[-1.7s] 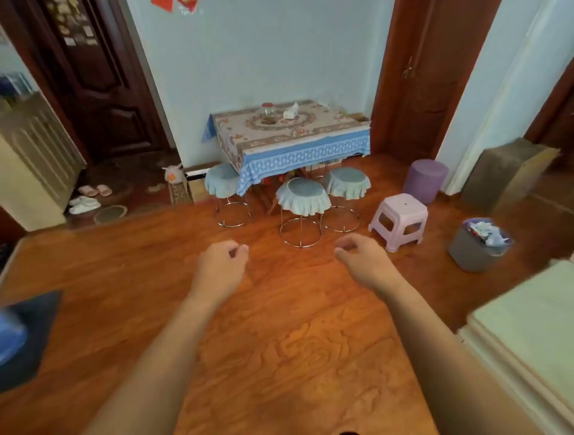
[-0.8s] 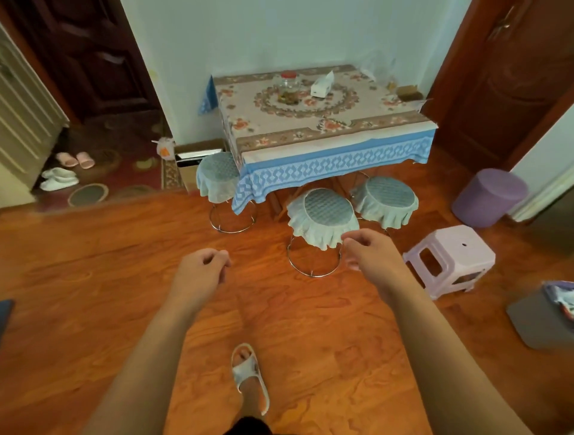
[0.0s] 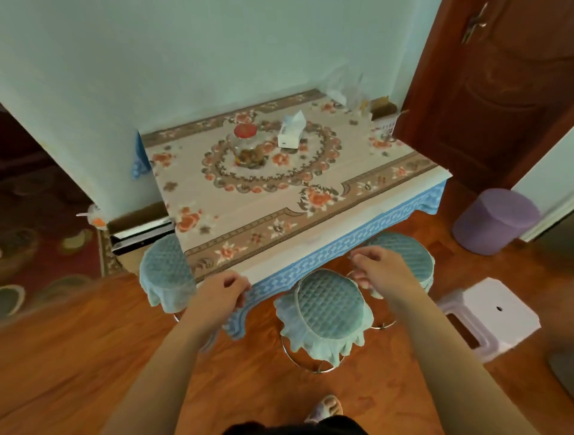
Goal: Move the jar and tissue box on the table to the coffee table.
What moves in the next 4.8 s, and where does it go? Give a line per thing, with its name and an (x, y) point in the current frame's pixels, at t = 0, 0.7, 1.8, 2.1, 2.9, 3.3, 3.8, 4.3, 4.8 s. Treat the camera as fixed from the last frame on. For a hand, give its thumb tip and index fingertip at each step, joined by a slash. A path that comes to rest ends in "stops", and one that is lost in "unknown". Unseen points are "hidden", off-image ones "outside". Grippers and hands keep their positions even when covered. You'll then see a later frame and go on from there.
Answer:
glass jar with red lid: (248, 146) (249, 141) (288, 186) (280, 185) (222, 158) (222, 166) (300, 176) outside hidden
blue and white tissue box: (291, 131) (291, 131) (291, 131) (291, 131) (291, 131) (289, 125) (367, 204) outside hidden
left hand: (244, 278)/(249, 293) (248, 132)/(243, 120) (278, 156)/(279, 138) (268, 143)/(269, 139) (227, 157)/(204, 140) (228, 168)/(202, 149) (305, 184)/(286, 149) outside unknown
right hand: (358, 256)/(350, 256) (307, 168)/(302, 170) (281, 184)/(303, 169) (271, 188)/(293, 160) (268, 139)/(283, 128) (272, 138)/(293, 128) (344, 218)/(377, 208) outside unknown

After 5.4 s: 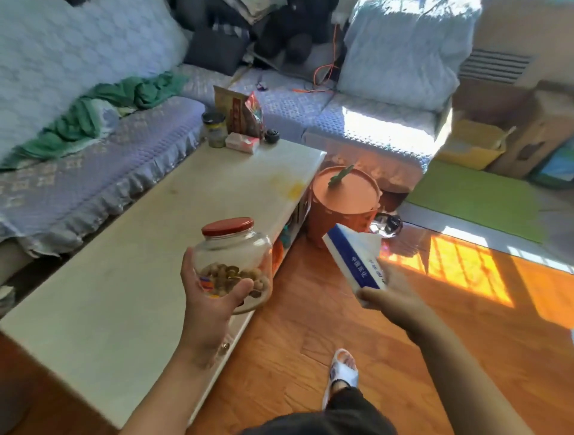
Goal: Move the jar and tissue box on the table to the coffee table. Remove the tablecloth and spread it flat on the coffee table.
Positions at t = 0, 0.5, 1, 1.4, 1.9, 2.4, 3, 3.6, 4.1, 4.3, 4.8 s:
glass jar with red lid: (233, 266) (247, 125) (256, 97) (253, 121) (270, 123) (292, 123) (281, 127) (283, 117) hidden hidden hidden
blue and white tissue box: (355, 257) (311, 161) (298, 147) (272, 153) (270, 155) (270, 155) (270, 155) (270, 155) (270, 155) hidden hidden
left hand: (256, 286)/(196, 240) (260, 166)/(204, 150) (265, 128)/(230, 120) (263, 142)/(234, 141) (284, 149)/(257, 140) (297, 151)/(277, 144) (282, 171)/(267, 170) (268, 177)/(263, 182) (290, 309)/(289, 304) outside unknown
right hand: (350, 295)/(364, 263) (320, 172)/(320, 151) (302, 150)/(302, 138) (280, 161)/(276, 146) (278, 139)/(263, 131) (295, 132)/(288, 126) (279, 134)/(276, 125) (272, 152)/(265, 150) (260, 233)/(249, 240) (258, 302)/(246, 314) outside

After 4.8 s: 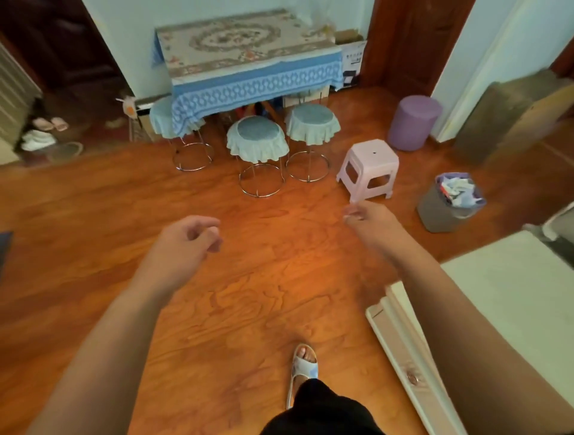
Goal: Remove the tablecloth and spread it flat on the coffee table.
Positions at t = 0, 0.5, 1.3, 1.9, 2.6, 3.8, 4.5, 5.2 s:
beige floral tablecloth: (240, 40) (240, 40) (240, 40) (240, 40) (232, 44) (223, 33) (213, 24) (243, 35)
left hand: (215, 228)/(225, 225) (141, 135)/(148, 132) (148, 67)/(153, 67) (147, 66)/(151, 68) (148, 59)/(152, 62) (141, 30)/(142, 28) outside (146, 7)/(151, 8)
right hand: (345, 215)/(341, 210) (231, 112)/(233, 105) (213, 66)/(215, 68) (192, 62)/(192, 64) (188, 66)/(195, 75) outside/(165, 2) outside outside

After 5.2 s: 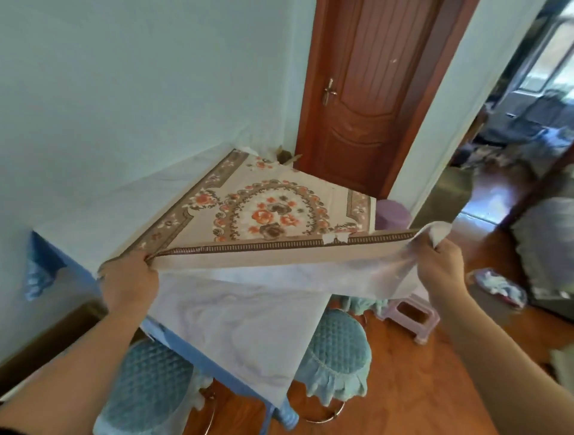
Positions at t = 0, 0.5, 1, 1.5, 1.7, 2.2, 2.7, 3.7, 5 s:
beige floral tablecloth: (272, 220) (413, 133) outside outside outside outside outside outside outside
left hand: (143, 270)/(146, 263) outside unknown
right hand: (420, 231)/(412, 240) outside unknown

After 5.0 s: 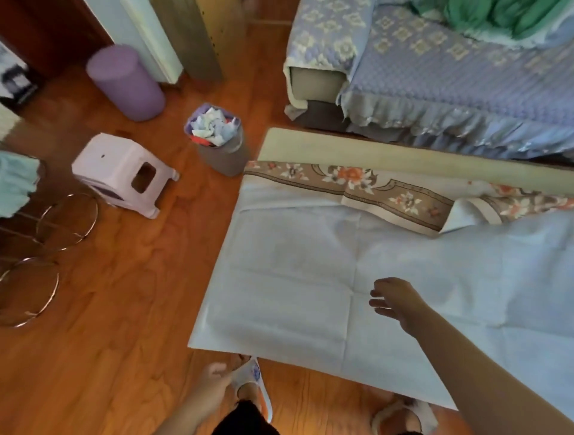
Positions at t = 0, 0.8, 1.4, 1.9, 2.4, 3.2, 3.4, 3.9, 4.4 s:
beige floral tablecloth: (395, 269) (395, 269) (331, 254) (318, 214) (313, 209) (314, 210) (318, 212) (345, 198) (381, 197)
left hand: (228, 373)/(225, 365) (223, 210)/(226, 206) (255, 174)/(261, 156) (251, 86)/(249, 93) (269, 96)/(268, 101) (245, 164)/(267, 159) (244, 160)/(266, 161) (301, 139)/(320, 141) (383, 98)/(383, 97)
right hand: (375, 287)/(372, 287) (345, 209)/(341, 213) (371, 148)/(368, 146) (253, 227)/(282, 239) (247, 246)/(274, 264) (215, 277)/(216, 268) (216, 276)/(219, 275) (326, 178)/(331, 187) (344, 178)/(371, 191)

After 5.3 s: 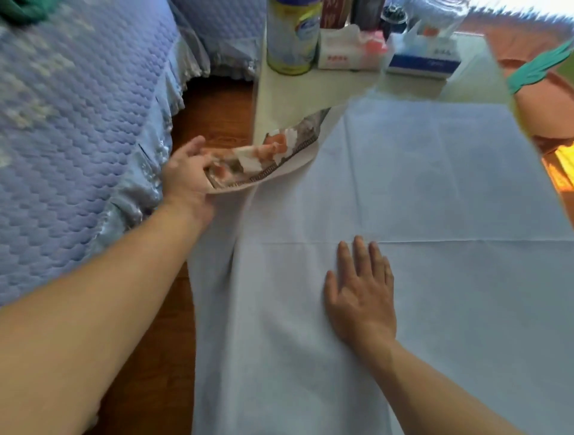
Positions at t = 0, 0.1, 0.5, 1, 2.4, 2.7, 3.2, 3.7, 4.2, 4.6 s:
beige floral tablecloth: (377, 260) (349, 249) (388, 255) (388, 255) (388, 255) (388, 255) (388, 255) (345, 231) (379, 230) (379, 230)
left hand: (213, 164)/(211, 144) (144, 108)/(155, 100) (273, 192)/(263, 162) (289, 227)/(283, 195) (301, 170)/(280, 147) (300, 201)/(277, 180) stops
right hand: (332, 274)/(344, 247) (332, 277)/(344, 252) (332, 277)/(345, 250) (324, 218)/(336, 203) (317, 213)/(328, 193) (325, 206)/(327, 198) (258, 103)/(258, 94) (264, 101)/(274, 97) (413, 156)/(422, 144) (408, 164)/(393, 153)

